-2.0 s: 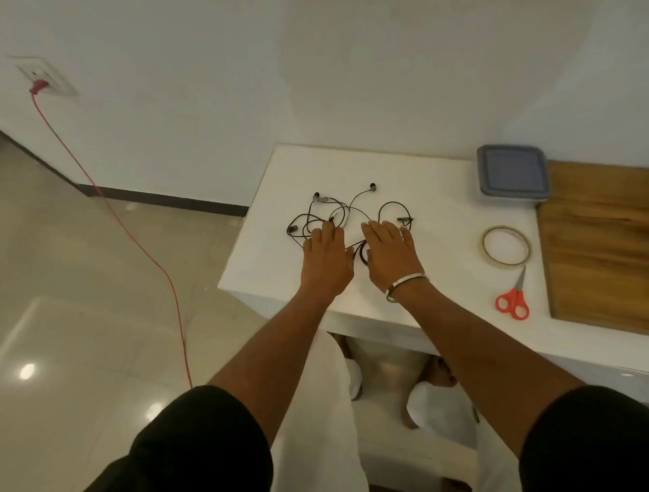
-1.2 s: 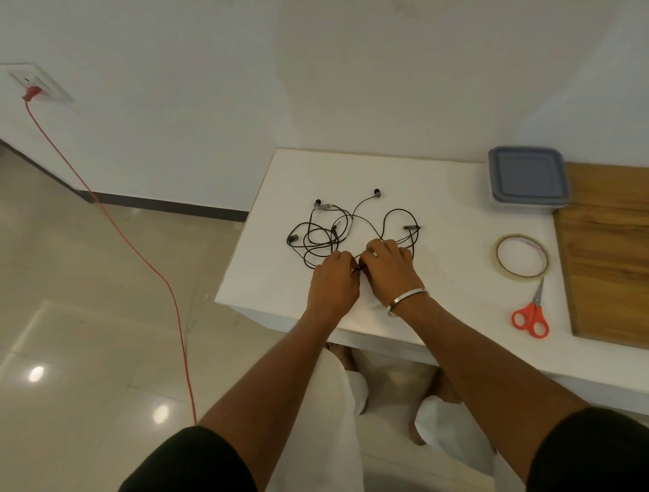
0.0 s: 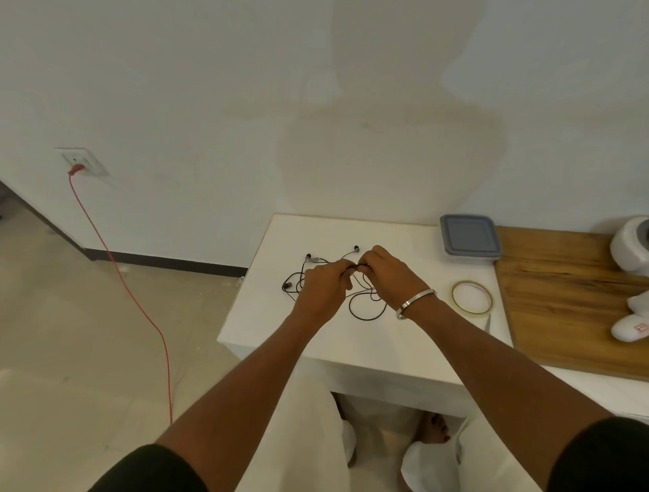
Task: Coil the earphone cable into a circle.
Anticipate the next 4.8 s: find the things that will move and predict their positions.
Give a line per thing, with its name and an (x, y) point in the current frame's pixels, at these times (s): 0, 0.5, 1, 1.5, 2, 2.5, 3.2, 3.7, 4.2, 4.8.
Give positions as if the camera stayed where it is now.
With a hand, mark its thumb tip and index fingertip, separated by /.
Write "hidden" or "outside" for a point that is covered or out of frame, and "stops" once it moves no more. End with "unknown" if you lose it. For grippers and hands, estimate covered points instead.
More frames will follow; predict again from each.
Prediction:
black wired earphones: (363, 284) (359, 282) (360, 291) (357, 287) (355, 287) (364, 291) (348, 256) (358, 286) (351, 277) (347, 281)
left hand: (348, 266)/(355, 271) (316, 268)/(322, 270) (344, 272)/(353, 274) (302, 268)/(311, 273) (298, 300)/(307, 305) (357, 271)/(359, 266) (280, 246)/(291, 254) (326, 263)/(335, 252) (323, 250)/(332, 255) (337, 279)/(341, 249)
right hand: (362, 267)/(364, 271) (371, 265)/(373, 269) (360, 268)/(365, 272) (375, 268)/(377, 272) (371, 264)/(372, 267) (358, 260)/(359, 264) (389, 247)/(392, 251) (365, 251)/(367, 254) (370, 253)/(373, 256) (366, 256)/(370, 260)

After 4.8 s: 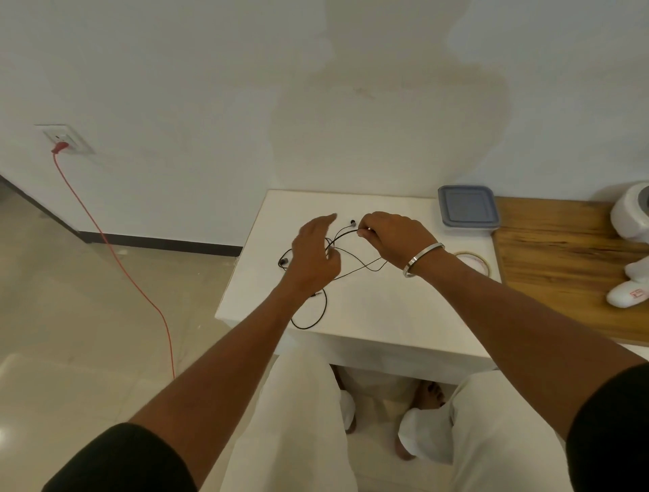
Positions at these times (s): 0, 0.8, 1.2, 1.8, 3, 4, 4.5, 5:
black wired earphones: (343, 254) (333, 234) (337, 227) (331, 241) (343, 205) (333, 274) (351, 256) (356, 235)
black wired earphones: (331, 246) (331, 246) (331, 246) (385, 259) (386, 243) (381, 253) stops
left hand: (333, 251)/(336, 221) (292, 234)/(306, 232) (273, 239)/(286, 236) (278, 269)/(280, 256) (311, 218)/(322, 221) (321, 248)/(317, 217) (348, 251)/(354, 249) (366, 258)/(370, 270)
right hand: (361, 228)/(366, 232) (372, 225)/(375, 228) (384, 221)/(390, 221) (389, 203)/(388, 205) (417, 188)/(409, 193) (385, 212)/(383, 230) (350, 220)/(337, 226) (354, 202)/(335, 210)

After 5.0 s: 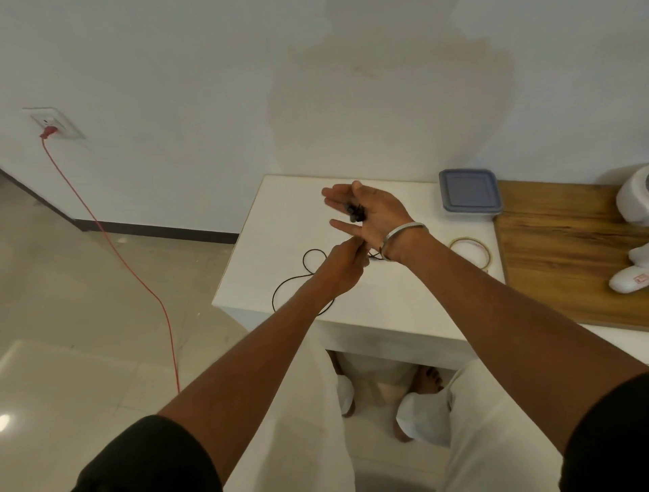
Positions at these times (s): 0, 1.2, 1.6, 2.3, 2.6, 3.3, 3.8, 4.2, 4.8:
black wired earphones: (353, 221) (350, 263) (350, 254) (360, 237) (363, 231) (357, 259) (354, 259) (355, 264) (366, 232)
left hand: (364, 244)/(368, 257) (350, 267)/(346, 266) (346, 246)/(347, 246) (341, 261)/(356, 268) (363, 260)/(369, 274) (344, 262)/(350, 268) (344, 243)/(347, 245) (334, 252)/(346, 255) (366, 266)/(376, 272)
right hand: (351, 186)/(332, 194) (364, 254)/(365, 266) (359, 271)/(368, 289) (359, 206)/(347, 218) (367, 198)/(351, 208) (367, 243)/(368, 261) (356, 270)/(364, 283) (337, 239)/(336, 265) (366, 197)/(350, 211)

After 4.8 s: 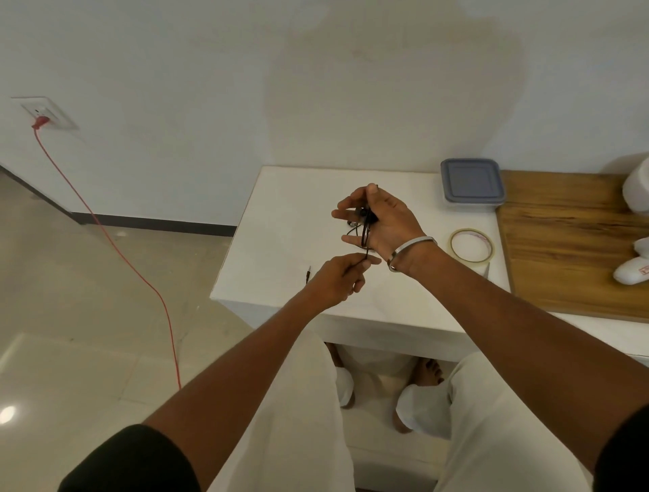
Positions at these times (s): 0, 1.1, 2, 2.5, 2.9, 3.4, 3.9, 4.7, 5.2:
black wired earphones: (366, 223) (361, 258) (361, 227) (380, 241) (371, 252) (366, 282) (348, 249) (361, 255) (357, 259)
left hand: (366, 258)/(376, 264) (347, 249)/(350, 253) (358, 262)/(370, 269) (360, 275)/(369, 283) (345, 265)/(354, 274) (324, 247)/(331, 251) (328, 263)/(340, 272) (349, 273)/(344, 267) (340, 263)/(341, 260)
right hand: (366, 186)/(349, 201) (360, 264)/(370, 279) (367, 191)/(351, 201) (373, 202)/(357, 217) (361, 255)/(374, 267) (347, 272)/(360, 295) (341, 212)/(336, 237) (359, 221)/(342, 237) (359, 221)/(340, 239)

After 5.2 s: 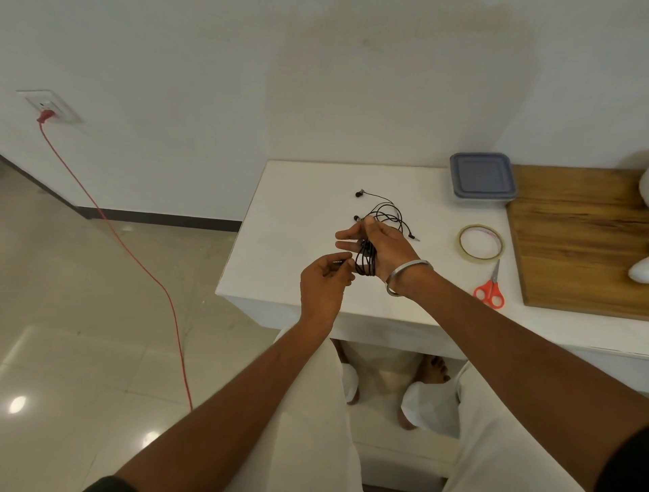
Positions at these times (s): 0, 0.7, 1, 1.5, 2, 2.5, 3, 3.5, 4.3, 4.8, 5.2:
black wired earphones: (365, 256) (357, 267) (354, 264) (344, 262) (344, 263) (346, 268) (342, 275) (344, 280) (347, 275) (332, 257) (311, 251)
left hand: (347, 259)/(348, 256) (337, 254)/(334, 256) (335, 255)/(339, 252) (338, 262)/(351, 256) (337, 257)/(350, 252) (334, 257)/(348, 250) (333, 253)/(351, 257) (343, 254)/(360, 269) (336, 252)/(352, 260) (315, 244)/(326, 252) (295, 242)/(292, 248)
right hand: (367, 217)/(348, 235) (349, 237)/(344, 261) (347, 245)/(342, 264) (342, 261)/(353, 273) (342, 271)/(348, 274) (353, 255)/(354, 250) (344, 256)/(341, 245) (353, 249)/(351, 252) (343, 254)/(343, 254) (336, 243)/(334, 239) (324, 249)/(323, 234)

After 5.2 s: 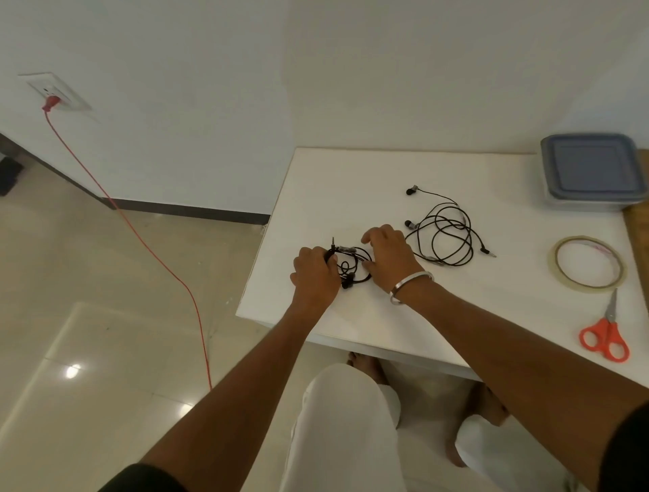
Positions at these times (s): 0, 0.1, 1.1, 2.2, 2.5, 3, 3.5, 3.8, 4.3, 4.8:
left hand: (330, 254)/(327, 259) (329, 255)/(326, 257) (330, 273)/(335, 266) (333, 283)/(336, 269) (323, 273)/(330, 260) (348, 271)/(354, 254) (366, 244)/(371, 237) (404, 242)/(409, 227) (426, 247)/(431, 229) (427, 227)/(431, 222)
right hand: (367, 262)/(366, 243) (368, 265)/(355, 247) (361, 260)/(348, 250) (351, 255)/(337, 249) (375, 246)/(355, 242) (387, 255)/(368, 249) (408, 254)/(389, 240) (455, 243)/(441, 229) (493, 238)/(490, 233) (504, 200)/(502, 201)

